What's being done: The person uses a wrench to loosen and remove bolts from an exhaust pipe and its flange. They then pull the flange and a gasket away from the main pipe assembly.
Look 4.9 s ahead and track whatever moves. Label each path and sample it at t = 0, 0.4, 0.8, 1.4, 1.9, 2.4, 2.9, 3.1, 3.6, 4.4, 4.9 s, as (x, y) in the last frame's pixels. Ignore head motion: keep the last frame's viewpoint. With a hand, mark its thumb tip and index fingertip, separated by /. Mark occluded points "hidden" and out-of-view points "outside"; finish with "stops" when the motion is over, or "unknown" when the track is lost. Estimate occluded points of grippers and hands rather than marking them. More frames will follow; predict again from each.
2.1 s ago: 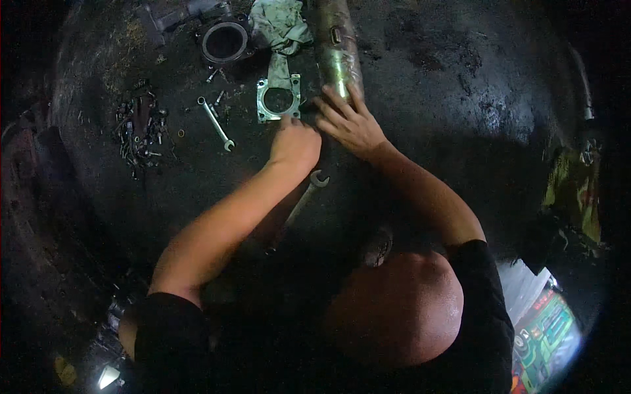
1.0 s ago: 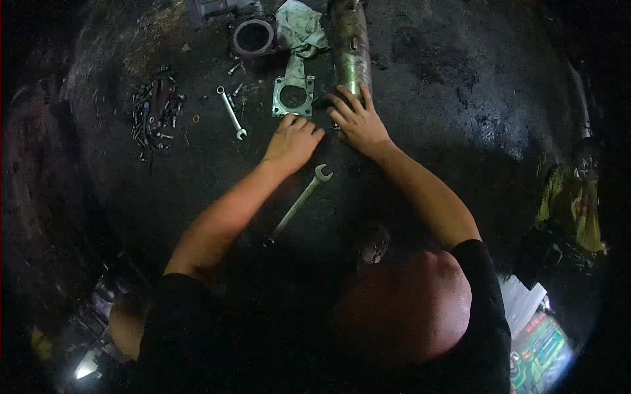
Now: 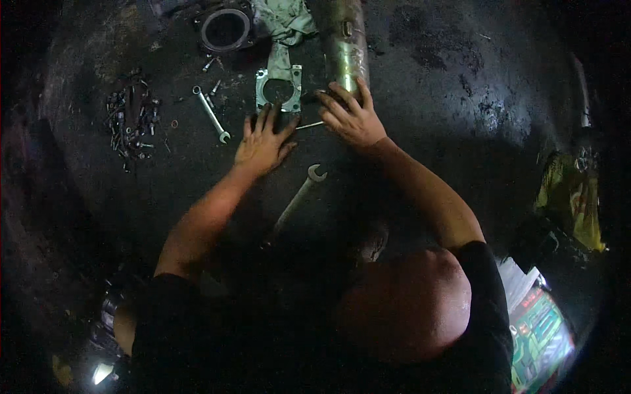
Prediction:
T-handle socket wrench: (310, 125) (313, 126) (311, 124) (308, 122) (314, 119) (326, 124) (313, 125) (309, 126) (317, 124) (314, 118) (329, 125)
left hand: (294, 139)/(299, 113) (286, 132)/(298, 124) (322, 136)/(325, 125) (296, 137)/(295, 113) (288, 124)/(297, 112) (302, 133)/(309, 123) (302, 136)/(308, 113) (292, 142)/(293, 112) (287, 134)/(297, 122) (291, 131)/(300, 113) (312, 139)/(321, 123)

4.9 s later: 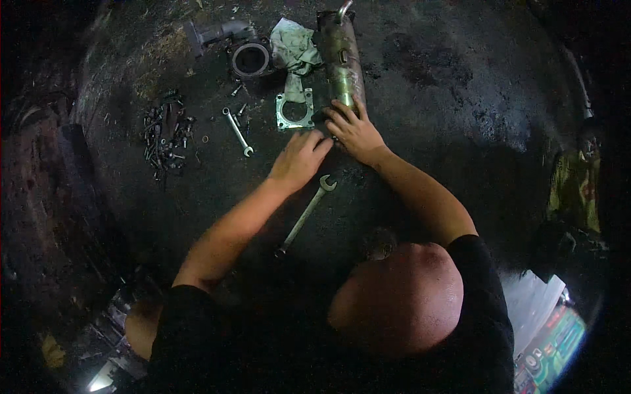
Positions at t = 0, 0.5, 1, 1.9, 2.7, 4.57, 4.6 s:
T-handle socket wrench: (334, 140) (331, 140) (321, 140) (329, 140) (332, 140) (324, 138) (325, 139)
left hand: (320, 152)/(327, 139) (316, 152)/(323, 139) (299, 153)/(306, 139) (309, 153)/(316, 137) (315, 145)/(317, 138) (303, 150)/(310, 139) (303, 149)/(310, 139)

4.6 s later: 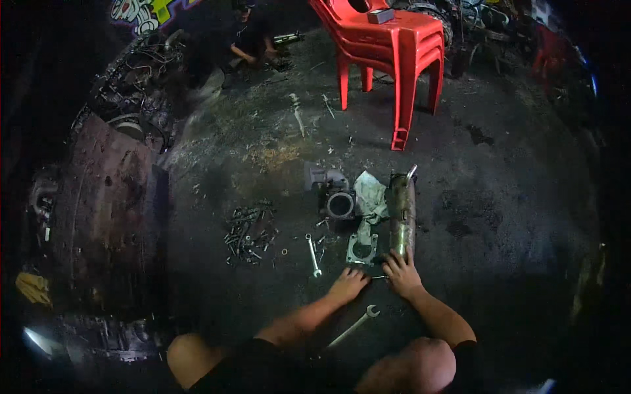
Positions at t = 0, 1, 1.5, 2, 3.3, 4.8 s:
left hand: (359, 282)/(365, 275) (353, 284)/(360, 272) (361, 282)/(367, 275) (366, 286)/(373, 276) (375, 287)/(380, 279) (355, 279)/(363, 272)

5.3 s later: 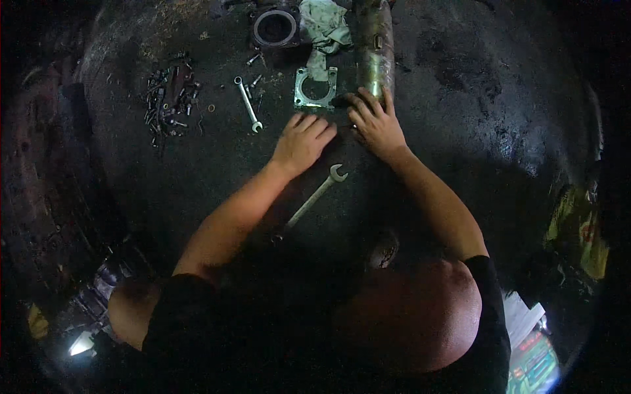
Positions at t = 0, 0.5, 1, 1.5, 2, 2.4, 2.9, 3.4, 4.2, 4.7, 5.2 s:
T-handle socket wrench: (346, 126) (337, 126) (351, 127) (335, 128) (338, 131) (352, 126) (332, 127) (343, 130) (340, 126) (347, 127) (334, 129)
left hand: (327, 138)/(333, 127) (314, 129)/(322, 114) (335, 138)/(339, 129) (321, 145)/(320, 118) (310, 136)/(321, 126) (338, 135)/(346, 119) (309, 143)/(313, 115) (318, 133)/(329, 123) (320, 134)/(322, 114) (326, 132)/(332, 121) (319, 139)/(322, 115)

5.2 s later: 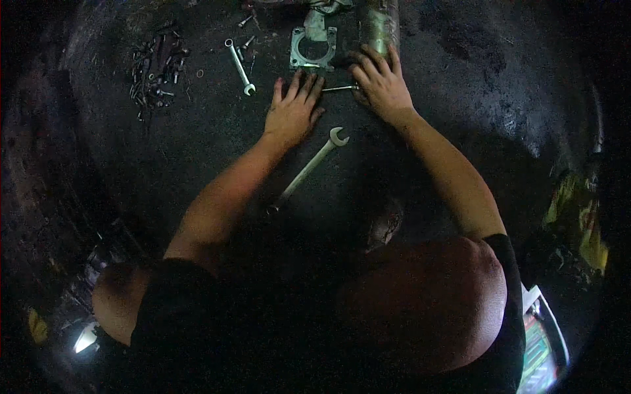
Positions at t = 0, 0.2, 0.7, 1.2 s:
T-handle socket wrench: (337, 89) (341, 85) (357, 86) (343, 88)
left hand: (321, 99)/(324, 74) (316, 96)/(324, 83) (337, 98)/(346, 85) (315, 95)/(325, 84)

